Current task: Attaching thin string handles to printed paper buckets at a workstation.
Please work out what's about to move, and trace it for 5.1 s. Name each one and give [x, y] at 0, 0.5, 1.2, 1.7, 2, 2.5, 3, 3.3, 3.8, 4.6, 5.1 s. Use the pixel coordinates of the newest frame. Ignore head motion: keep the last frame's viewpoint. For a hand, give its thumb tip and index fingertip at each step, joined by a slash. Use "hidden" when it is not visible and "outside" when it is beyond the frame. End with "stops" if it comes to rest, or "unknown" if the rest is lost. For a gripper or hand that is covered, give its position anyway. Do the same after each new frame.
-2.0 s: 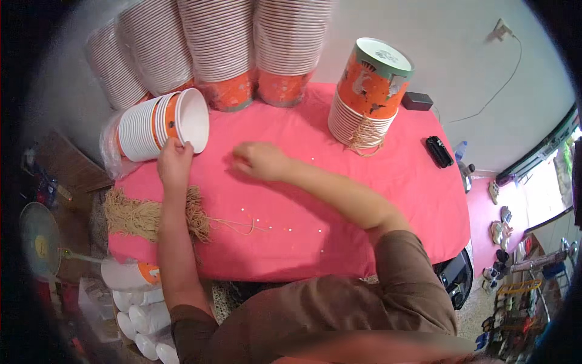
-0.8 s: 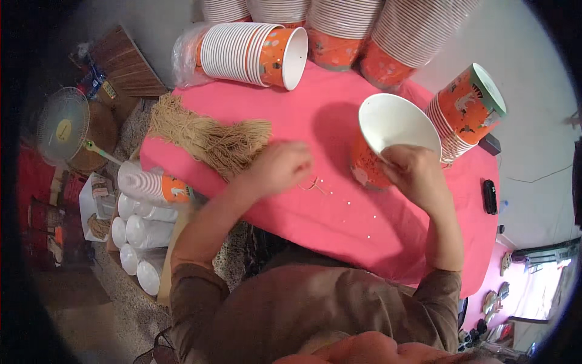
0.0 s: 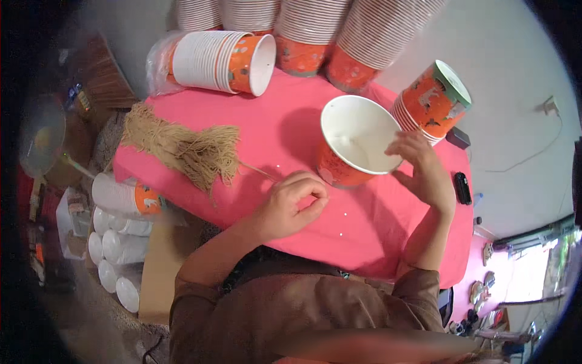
orange printed paper bucket: [356, 141] [347, 128] [347, 130] [347, 131] [351, 133] [349, 133] [349, 134] [359, 138] [359, 143] [357, 137] [356, 137]
thin tan string: [268, 175] [264, 176] [313, 145] [316, 142] [316, 144] [315, 143] [299, 144] [309, 167] [308, 167] [298, 169] [324, 157]
left hand: [323, 201]/[320, 197] [315, 181]/[315, 178] [315, 148]/[310, 145] [317, 146]/[311, 145] [318, 149]/[313, 143] [316, 145]/[313, 141] [280, 150]/[279, 142] [269, 182]/[279, 180] [285, 177]/[291, 175] [259, 159]/[265, 159] [332, 165]/[337, 161]
right hand: [397, 172]/[392, 153] [373, 172]/[366, 151] [349, 148]/[345, 142] [331, 140]/[326, 137] [331, 141]/[328, 138] [334, 142]/[329, 138] [398, 129]/[402, 122] [449, 152]/[451, 149] [368, 182]/[363, 173] [357, 162]/[364, 162] [329, 150]/[331, 145]

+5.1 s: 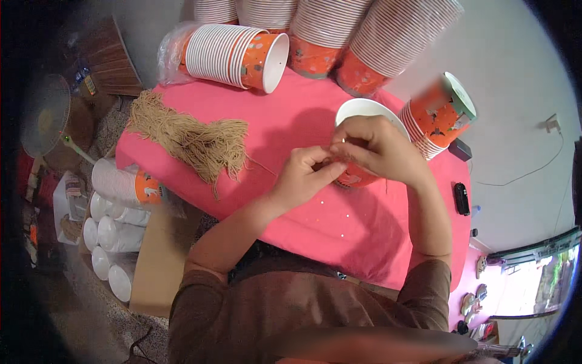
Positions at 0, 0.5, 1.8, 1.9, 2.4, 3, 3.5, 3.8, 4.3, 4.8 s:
thin tan string: [338, 157] [336, 148] [339, 152] [337, 153] [339, 153] [340, 153] [340, 156] [340, 154] [346, 148] [348, 149]
left hand: [340, 166]/[344, 163] [332, 157]/[337, 158] [335, 158]/[334, 157] [332, 158]/[332, 156] [327, 153]/[333, 154] [328, 155]/[334, 155] [335, 159]/[334, 159] [330, 158]/[334, 160] [333, 154]/[340, 154] [331, 154]/[338, 152]
right hand: [340, 151]/[342, 147] [354, 157]/[353, 149] [344, 154]/[351, 155] [343, 158]/[350, 159] [350, 153]/[349, 145] [348, 158]/[347, 153] [346, 150]/[344, 154] [350, 150]/[347, 150] [355, 144]/[356, 144] [363, 140]/[363, 141]

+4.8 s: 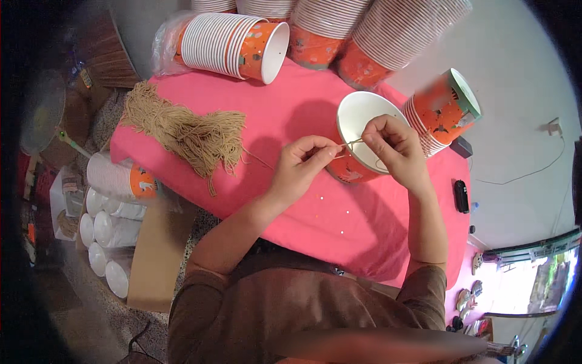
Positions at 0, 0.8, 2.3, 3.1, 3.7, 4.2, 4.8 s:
orange printed paper bucket: [368, 136] [368, 136] [366, 139] [360, 141] [357, 142] [359, 140] [370, 141]
thin tan string: [350, 144] [345, 148] [342, 147] [340, 145] [338, 143] [341, 140] [331, 170]
left hand: [332, 149]/[339, 147] [321, 148]/[327, 147] [337, 153]/[339, 149] [333, 156]/[334, 147] [324, 150]/[322, 146] [332, 150]/[332, 147] [341, 151]/[339, 146]
right hand: [367, 136]/[367, 137] [367, 152]/[366, 148] [349, 153]/[346, 148] [350, 143]/[348, 142] [357, 149]/[355, 138] [357, 157]/[356, 134] [310, 218]/[311, 212]

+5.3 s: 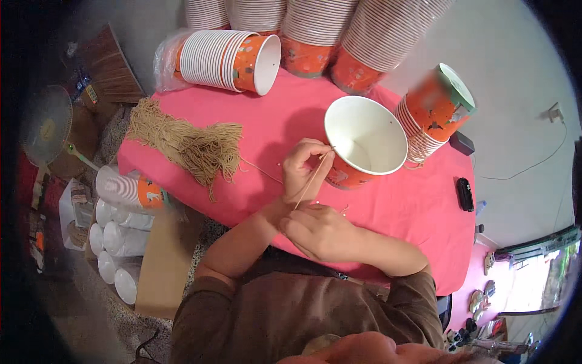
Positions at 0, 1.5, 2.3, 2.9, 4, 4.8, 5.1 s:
orange printed paper bucket: [362, 142] [345, 132] [357, 133] stops
thin tan string: [311, 180] [304, 160] [329, 138] [365, 122] [353, 172] [344, 167] [344, 167]
left hand: [331, 154]/[328, 151] [299, 113]/[298, 111] [291, 111]/[291, 117] [348, 155]/[348, 144] [341, 170]/[341, 165] [335, 161]/[337, 177] [337, 169]/[338, 171]
right hand: [292, 237]/[290, 227] [307, 230]/[298, 219] [363, 168]/[364, 174] [396, 122]/[379, 120] [361, 180]/[365, 143] [355, 173]/[357, 169] [353, 175]/[356, 169]

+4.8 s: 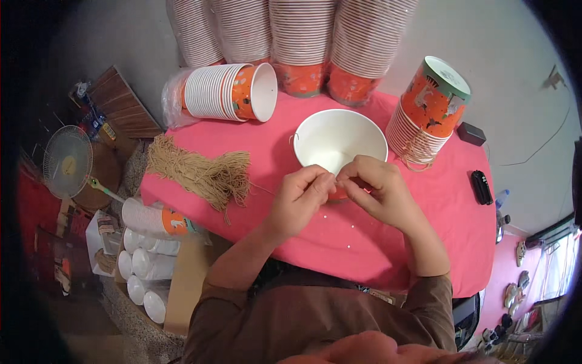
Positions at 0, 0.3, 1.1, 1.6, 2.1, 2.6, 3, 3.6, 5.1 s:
orange printed paper bucket: [339, 153] [339, 153] [336, 151] [341, 148] [362, 156] [363, 157] [362, 156] [358, 153] [332, 152]
thin tan string: [336, 181] [336, 181] [351, 119] [341, 134] [359, 147] [358, 150] [357, 150] [347, 146] [310, 182]
left hand: [327, 177]/[332, 191] [331, 184]/[332, 185] [304, 170]/[306, 156] [334, 191]/[336, 179] [324, 210]/[332, 198] [326, 209]/[333, 199] [326, 211]/[334, 199] [328, 194]/[332, 183] [296, 154]/[299, 154]
right hand: [345, 186]/[347, 182] [344, 188]/[347, 182] [433, 94]/[432, 92] [364, 172]/[365, 167] [357, 199]/[357, 193] [360, 204]/[363, 198] [359, 203]/[361, 198] [356, 202]/[351, 196] [323, 154]/[320, 150]

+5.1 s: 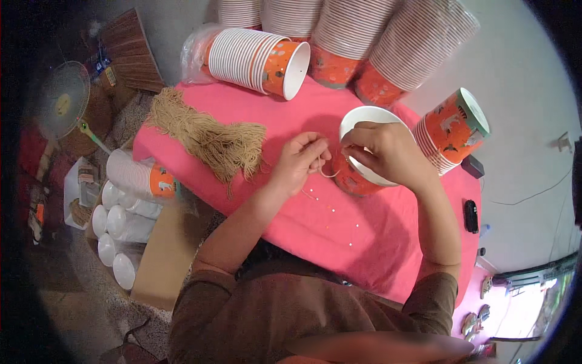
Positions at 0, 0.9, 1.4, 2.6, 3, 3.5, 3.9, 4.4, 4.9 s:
thin tan string: [333, 173] [341, 151] [352, 154] [342, 151] [343, 150] [340, 151] [343, 150] stops
left hand: [322, 142]/[325, 143] [334, 145]/[337, 154] [335, 160]/[340, 158] [338, 154]/[338, 151] [329, 149]/[331, 150] [331, 150]/[334, 151] [332, 152]/[337, 152] [332, 152]/[335, 152] [331, 157]/[331, 158]
right hand: [357, 150]/[355, 145] [358, 157]/[352, 146] [379, 153]/[378, 145] [347, 152]/[350, 155] [345, 157]/[348, 149] [347, 158]/[346, 151] [356, 150]/[355, 146] [358, 147]/[357, 143] [356, 135]/[357, 139]

